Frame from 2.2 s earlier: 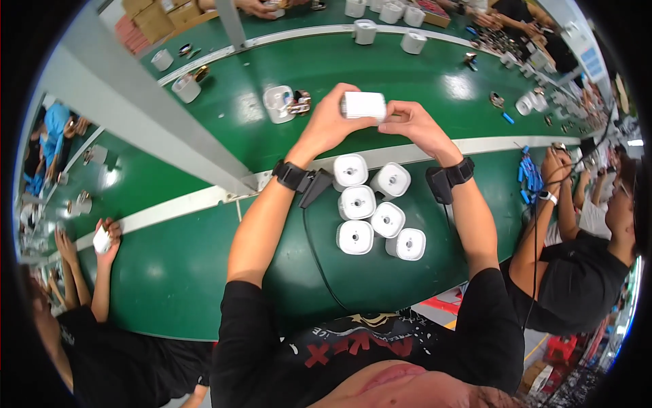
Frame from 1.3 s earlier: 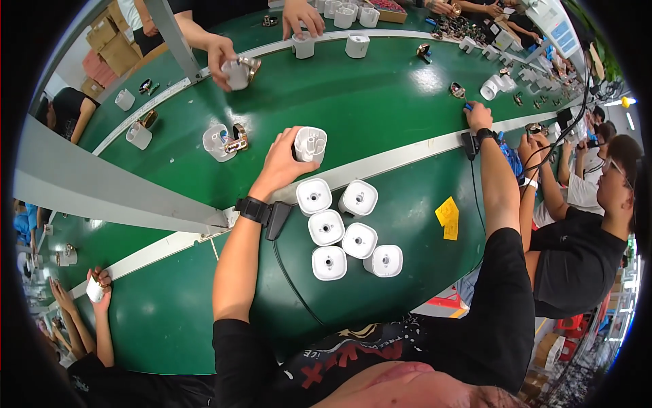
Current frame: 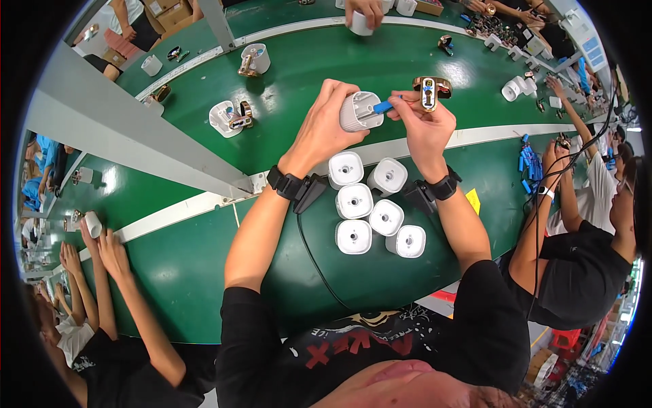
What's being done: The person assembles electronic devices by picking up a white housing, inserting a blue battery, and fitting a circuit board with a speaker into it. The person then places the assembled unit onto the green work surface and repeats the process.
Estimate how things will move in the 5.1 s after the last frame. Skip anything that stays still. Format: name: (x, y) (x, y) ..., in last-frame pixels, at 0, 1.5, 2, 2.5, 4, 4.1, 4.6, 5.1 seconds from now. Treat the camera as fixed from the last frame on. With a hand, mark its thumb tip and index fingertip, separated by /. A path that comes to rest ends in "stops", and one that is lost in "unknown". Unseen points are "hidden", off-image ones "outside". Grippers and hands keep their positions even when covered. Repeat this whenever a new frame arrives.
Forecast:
white plastic housing: (361, 111) (379, 105) (366, 91) (322, 91) (345, 95) stops
white plastic housing: (511, 91) (511, 91) (511, 91) (511, 91) (511, 91) (511, 91) (474, 86) (456, 94)
speaker and circuit board with wired blue battery: (428, 92) (403, 81) (381, 77) (331, 97) (323, 98) stops
left hand: (362, 132)/(358, 93) (381, 127)/(362, 94) (352, 109)/(338, 85) (302, 111)/(281, 75) (325, 119)/(325, 114) (323, 119)/(324, 114) (323, 117)/(320, 117) (314, 120)/(311, 119)
right hand: (396, 100)/(396, 93) (379, 123)/(381, 83) (382, 124)/(380, 92) (437, 103)/(444, 89) (393, 116)/(393, 113) (400, 109)/(401, 103) (470, 78)/(485, 78) (419, 104)/(438, 94)

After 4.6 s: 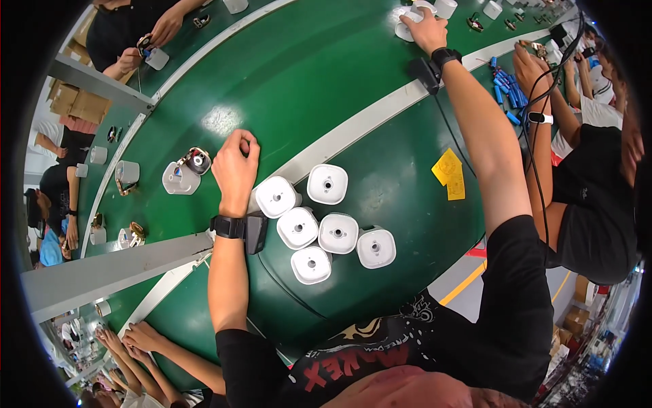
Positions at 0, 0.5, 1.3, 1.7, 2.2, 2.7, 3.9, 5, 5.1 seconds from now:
white plastic housing: (407, 26) (353, 62) (323, 183) (341, 177) (349, 171) (356, 154) (304, 166) (319, 159) (317, 152)
speaker and circuit board with wired blue battery: hidden hidden (435, 56) (435, 56) (435, 56) (435, 56) (344, 87) (338, 56) (341, 57)
right hand: (404, 17)/(423, 10) (348, 76)/(365, 55) (351, 118)/(321, 133) (340, 117)/(323, 139) (328, 132)/(321, 145) (328, 128)/(320, 139) (354, 61)/(337, 66) (329, 66)/(315, 62) (330, 68)/(315, 62)

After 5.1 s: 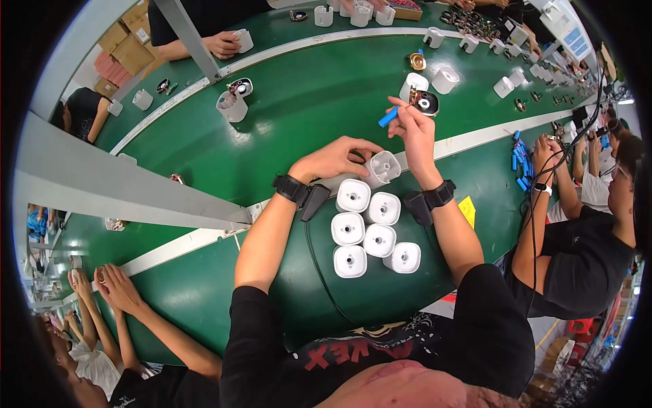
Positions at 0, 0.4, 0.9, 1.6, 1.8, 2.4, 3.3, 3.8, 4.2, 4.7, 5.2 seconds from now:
white plastic housing: (383, 167) (362, 137) (364, 142) (348, 144) (342, 146) (281, 124) (198, 170) stops
white plastic housing: (414, 87) (414, 87) (414, 87) (414, 87) (414, 87) (373, 97) (339, 133) (331, 139) (329, 138) (343, 141) (346, 137)
speaker and circuit board with wired blue battery: (422, 103) (411, 101) (405, 104) (387, 113) (381, 114) (272, 106) (197, 147) stops
speaker and circuit board with wired blue battery: hidden hidden hidden hidden hidden (486, 106) (479, 105) (465, 104) (424, 87) (391, 95) (355, 96)
left hand: (365, 180)/(382, 152) (356, 153)/(358, 125) (350, 153)/(358, 127) (343, 139)/(357, 122) (344, 143)/(355, 120) (307, 129)/(286, 107) (344, 150)/(330, 110) (341, 154)/(331, 116) (354, 157)/(340, 112) (364, 162)/(354, 116) (361, 160)/(353, 115)
right hand: (400, 107)/(388, 99) (386, 121)/(374, 107) (382, 131)/(370, 112) (360, 174)/(356, 119) (362, 170)/(356, 119) (382, 102)/(382, 75) (472, 105)/(478, 104) (463, 110)/(469, 108) (431, 92)/(419, 87) (383, 114)/(384, 108) (368, 137)/(370, 121)

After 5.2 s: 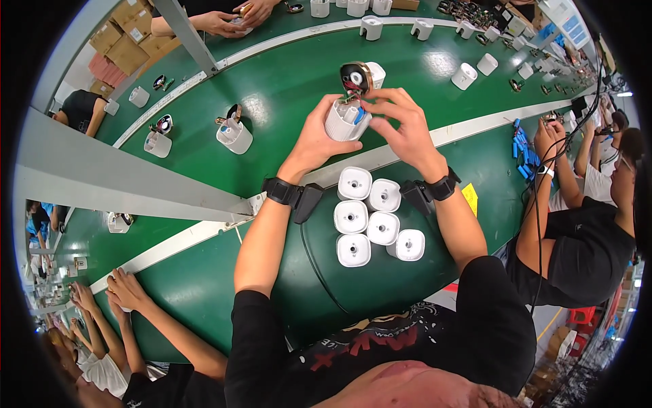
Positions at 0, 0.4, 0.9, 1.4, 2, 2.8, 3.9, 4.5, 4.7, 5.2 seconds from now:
white plastic housing: (347, 120) (350, 118) (278, 110) (269, 120) (207, 157) stops
white plastic housing: (375, 75) (375, 75) (375, 75) (382, 91) (359, 115) (335, 123) (340, 135) (345, 132) (352, 132) (293, 106)
white plastic housing: (465, 76) (465, 76) (465, 76) (465, 76) (465, 76) (465, 76) (465, 76) (465, 76) (465, 76) (404, 85)
speaker and circuit board with wired blue battery: (354, 81) (375, 87) (295, 96) (293, 122) (228, 144) stops
speaker and circuit board with wired blue battery: hidden hidden hidden hidden (479, 89) (466, 89) (363, 135) (367, 116) (371, 101) (308, 88)
left hand: (361, 148)/(352, 103) (367, 143)/(355, 100) (299, 121)/(271, 101) (282, 135)/(255, 100) (370, 141)/(349, 100) (338, 142)/(330, 116) (351, 161)/(362, 115) (335, 138)/(349, 110) (338, 137)/(354, 109) (305, 112)/(283, 93)
right hand: (368, 125)/(369, 108) (360, 140)/(361, 105) (362, 87)/(363, 62) (393, 84)/(391, 81) (356, 136)/(356, 106) (474, 102)/(478, 95) (380, 113)/(382, 115) (373, 120)/(365, 115) (371, 117)/(361, 114) (401, 85)/(403, 65)

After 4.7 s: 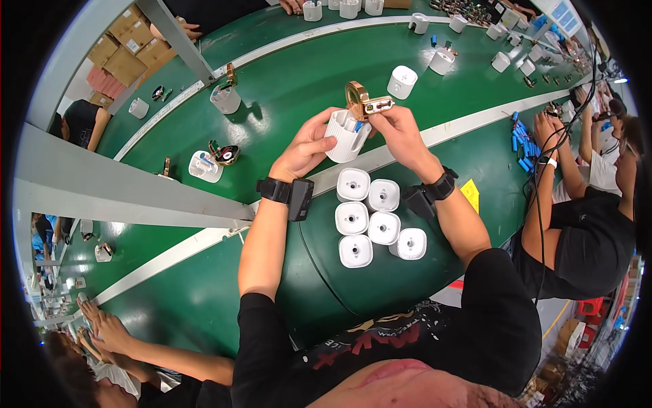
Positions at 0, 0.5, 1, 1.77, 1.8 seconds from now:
white plastic housing: (346, 136) (290, 111) (259, 129) stops
white plastic housing: (402, 82) (399, 83) (353, 109) (335, 127) (335, 126)
speaker and circuit board with wired blue battery: (364, 103) (303, 92) (264, 107) stops
left hand: (336, 140)/(351, 110) (304, 115)/(280, 97) (329, 113)/(297, 88) (338, 147)/(328, 110) (339, 147)/(328, 110)
right hand: (368, 118)/(358, 115) (398, 83)/(399, 63) (359, 112)/(370, 103) (406, 110)/(410, 106) (404, 111)/(409, 106)

